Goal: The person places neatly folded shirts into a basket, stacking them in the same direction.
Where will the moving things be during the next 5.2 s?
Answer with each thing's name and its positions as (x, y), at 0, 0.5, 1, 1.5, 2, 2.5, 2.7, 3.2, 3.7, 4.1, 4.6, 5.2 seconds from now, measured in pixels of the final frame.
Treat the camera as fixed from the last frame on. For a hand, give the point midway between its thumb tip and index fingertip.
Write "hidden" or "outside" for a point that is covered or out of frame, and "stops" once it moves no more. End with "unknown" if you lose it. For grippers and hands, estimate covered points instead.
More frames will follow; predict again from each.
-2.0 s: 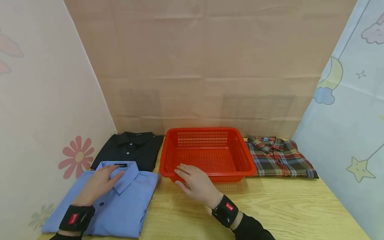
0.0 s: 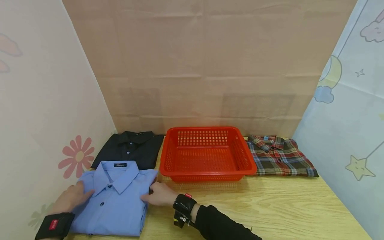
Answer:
folded light blue shirt: (109, 198) (111, 198) (110, 198) (109, 190) (112, 176) (119, 169) (121, 168) (136, 155) (150, 150) (158, 148) (173, 147) (186, 144)
left hand: (84, 193) (82, 200) (81, 197) (81, 183) (82, 175) (87, 163) (90, 167) (103, 156) (118, 150) (126, 147) (141, 143) (156, 142)
right hand: (147, 202) (140, 200) (136, 199) (135, 188) (139, 177) (148, 165) (150, 163) (168, 152) (181, 146) (187, 148) (202, 148) (218, 146)

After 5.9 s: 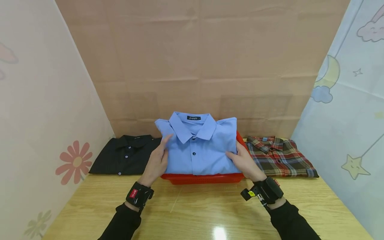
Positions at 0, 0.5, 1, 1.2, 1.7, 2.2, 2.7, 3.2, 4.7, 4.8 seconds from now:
folded light blue shirt: (197, 145) (200, 145) (204, 147) (204, 149) (204, 151) (204, 152) stops
left hand: (171, 143) (179, 145) (183, 150) (184, 151) (186, 154) (188, 155) (188, 157) (189, 158) (184, 172) (184, 172)
right hand: (230, 146) (233, 143) (235, 144) (235, 145) (233, 147) (233, 149) (235, 152) (237, 152) (238, 167) (238, 168)

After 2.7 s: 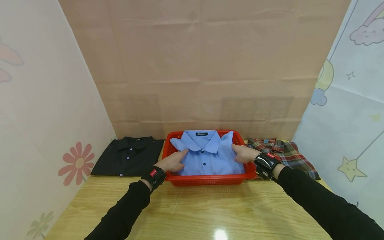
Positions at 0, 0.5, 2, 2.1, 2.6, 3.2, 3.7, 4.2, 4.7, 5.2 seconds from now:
left hand: (189, 159) (189, 160) (185, 173) (184, 174) (184, 171) (185, 167) (188, 158) (184, 157) (179, 161) (171, 161)
right hand: (236, 154) (237, 154) (238, 169) (239, 170) (238, 171) (235, 169) (230, 160) (227, 156) (220, 157) (214, 160)

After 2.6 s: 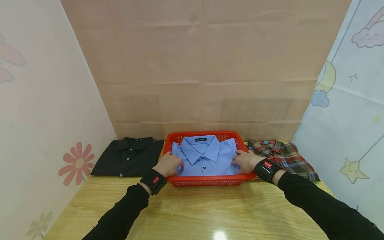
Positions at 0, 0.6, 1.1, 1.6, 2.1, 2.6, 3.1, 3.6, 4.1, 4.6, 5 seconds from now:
left hand: (183, 172) (185, 168) (188, 159) (184, 158) (179, 162) (171, 162) (166, 160) (152, 163) (141, 167) (129, 172) (127, 174)
right hand: (238, 172) (235, 171) (229, 162) (227, 157) (219, 159) (213, 162) (199, 168) (186, 172) (178, 174) (165, 186) (154, 197)

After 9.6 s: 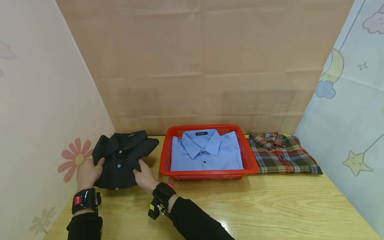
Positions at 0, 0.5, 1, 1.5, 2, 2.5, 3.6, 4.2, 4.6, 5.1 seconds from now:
folded black shirt: (121, 159) (121, 154) (126, 151) (138, 147) (154, 146) (169, 143) (201, 139) (205, 144) stops
left hand: (99, 165) (98, 158) (105, 157) (116, 153) (133, 150) (149, 147) (180, 141) (187, 143) (187, 144) (184, 148)
right hand: (136, 164) (138, 157) (143, 153) (156, 148) (174, 149) (190, 146) (227, 144) (231, 148) (231, 149) (234, 149)

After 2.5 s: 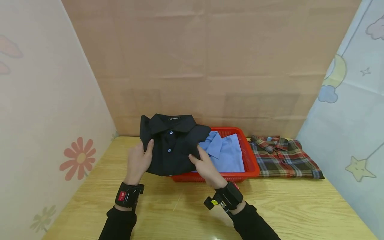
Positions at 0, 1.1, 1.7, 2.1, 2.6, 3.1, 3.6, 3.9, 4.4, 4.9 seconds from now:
folded black shirt: (172, 144) (203, 141) (207, 146) (207, 148) stops
left hand: (151, 148) (182, 142) (189, 144) (188, 145) (185, 149) (182, 146) (187, 153) (189, 157) stops
right hand: (192, 147) (229, 146) (233, 150) (233, 151) (236, 151) (237, 152) (234, 153) (229, 156) (230, 160) (232, 165)

